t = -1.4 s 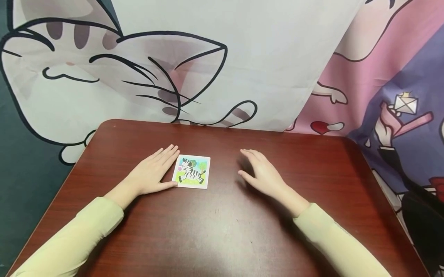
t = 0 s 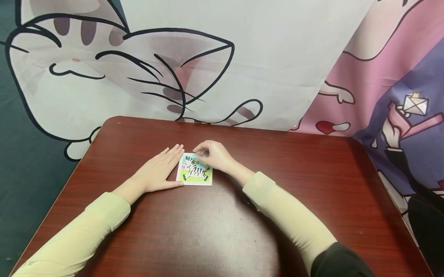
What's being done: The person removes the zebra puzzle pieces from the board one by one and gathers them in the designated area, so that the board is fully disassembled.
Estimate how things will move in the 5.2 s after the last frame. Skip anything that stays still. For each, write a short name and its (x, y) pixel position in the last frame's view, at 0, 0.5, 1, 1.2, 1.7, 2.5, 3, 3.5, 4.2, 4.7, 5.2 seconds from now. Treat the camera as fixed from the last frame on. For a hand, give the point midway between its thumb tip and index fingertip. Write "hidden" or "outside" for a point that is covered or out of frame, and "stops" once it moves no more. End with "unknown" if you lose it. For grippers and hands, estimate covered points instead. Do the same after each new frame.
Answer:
blue zebra-head puzzle piece: (187, 159) (187, 159) (189, 159) (188, 158) (187, 158) (204, 151) (224, 149) (236, 153) stops
right hand: (194, 156) (187, 158) (186, 159) (187, 160) (186, 156) (205, 146) (225, 146) (236, 151) (238, 151) (238, 151) (228, 150)

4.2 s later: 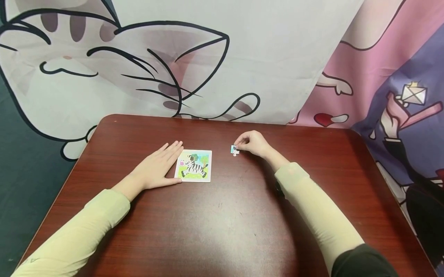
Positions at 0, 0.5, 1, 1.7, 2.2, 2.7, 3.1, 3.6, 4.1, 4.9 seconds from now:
right hand: (236, 147) (236, 146) (226, 146) (202, 148) (193, 152) (190, 153) stops

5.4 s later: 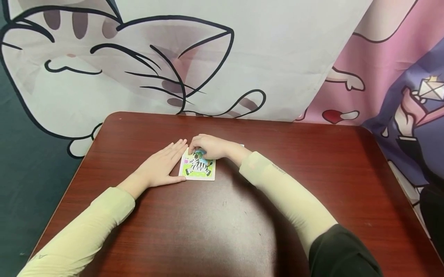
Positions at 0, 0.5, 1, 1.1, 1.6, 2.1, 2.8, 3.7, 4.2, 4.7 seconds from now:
teal and dark green puzzle piece: (200, 152) (200, 152) (199, 152) (199, 152) (199, 151) (200, 152) (199, 151) (220, 141) (240, 143) (253, 147)
right hand: (195, 155) (194, 155) (195, 155) (195, 154) (195, 153) (196, 153) (196, 151) (218, 138) (240, 139) (253, 144)

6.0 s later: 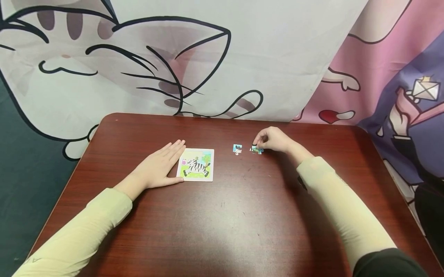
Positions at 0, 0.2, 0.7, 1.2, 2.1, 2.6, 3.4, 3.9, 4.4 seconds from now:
right hand: (257, 146) (256, 146) (255, 142) (241, 140) (212, 150) (205, 152) (201, 155) stops

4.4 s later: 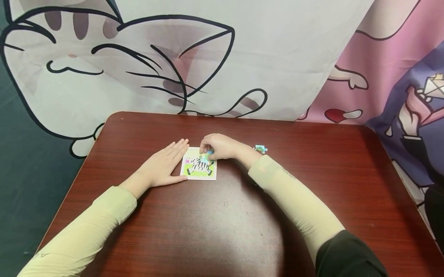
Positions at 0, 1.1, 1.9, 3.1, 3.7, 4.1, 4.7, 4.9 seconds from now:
light green and blue puzzle piece: (210, 154) (210, 154) (210, 154) (210, 153) (227, 139) (246, 137) (273, 145) (277, 147)
right hand: (204, 156) (204, 157) (207, 156) (207, 149) (225, 135) (246, 133) (272, 140) (276, 144)

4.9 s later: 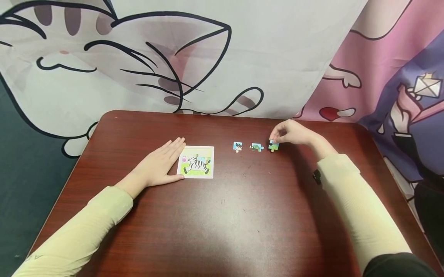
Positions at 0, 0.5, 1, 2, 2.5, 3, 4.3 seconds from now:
right hand: (272, 142) (275, 144) (274, 144) (263, 138) (238, 139) (217, 145) (190, 157)

